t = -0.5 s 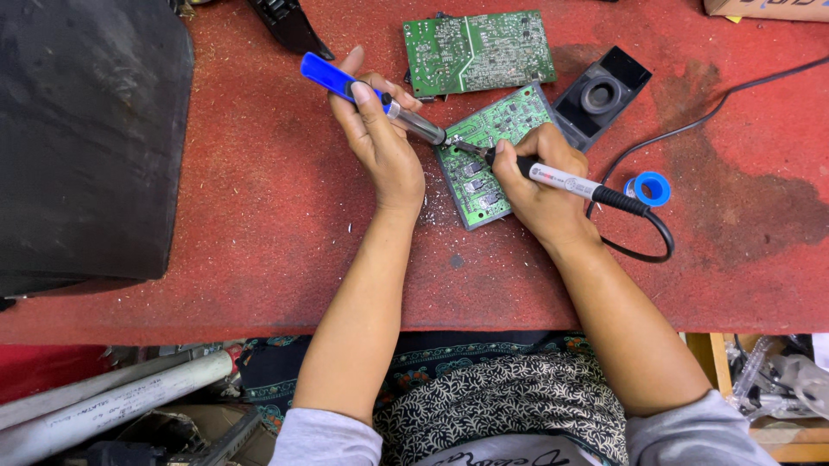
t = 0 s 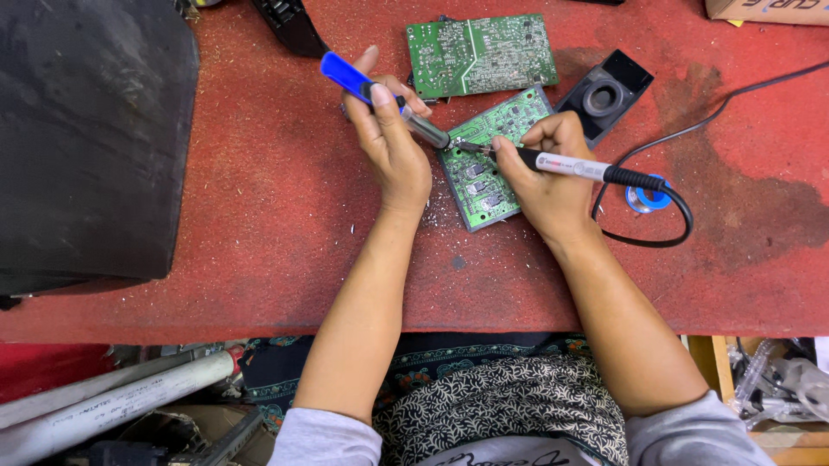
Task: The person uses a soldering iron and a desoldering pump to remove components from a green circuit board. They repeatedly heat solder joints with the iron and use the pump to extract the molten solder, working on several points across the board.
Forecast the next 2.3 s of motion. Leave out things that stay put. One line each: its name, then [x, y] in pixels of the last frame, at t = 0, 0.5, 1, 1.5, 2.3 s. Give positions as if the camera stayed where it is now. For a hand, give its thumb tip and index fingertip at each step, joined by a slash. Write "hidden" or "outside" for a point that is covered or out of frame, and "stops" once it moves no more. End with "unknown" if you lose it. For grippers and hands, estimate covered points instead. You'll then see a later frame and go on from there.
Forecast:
white and black soldering iron: [565, 164] [573, 144] [566, 160] stops
left hand: [376, 93]/[371, 58] [375, 93]/[370, 59] [364, 92]/[362, 59] [349, 93]/[346, 59] [352, 94]/[348, 60]
right hand: [499, 137]/[531, 142] [515, 133]/[523, 138] stops

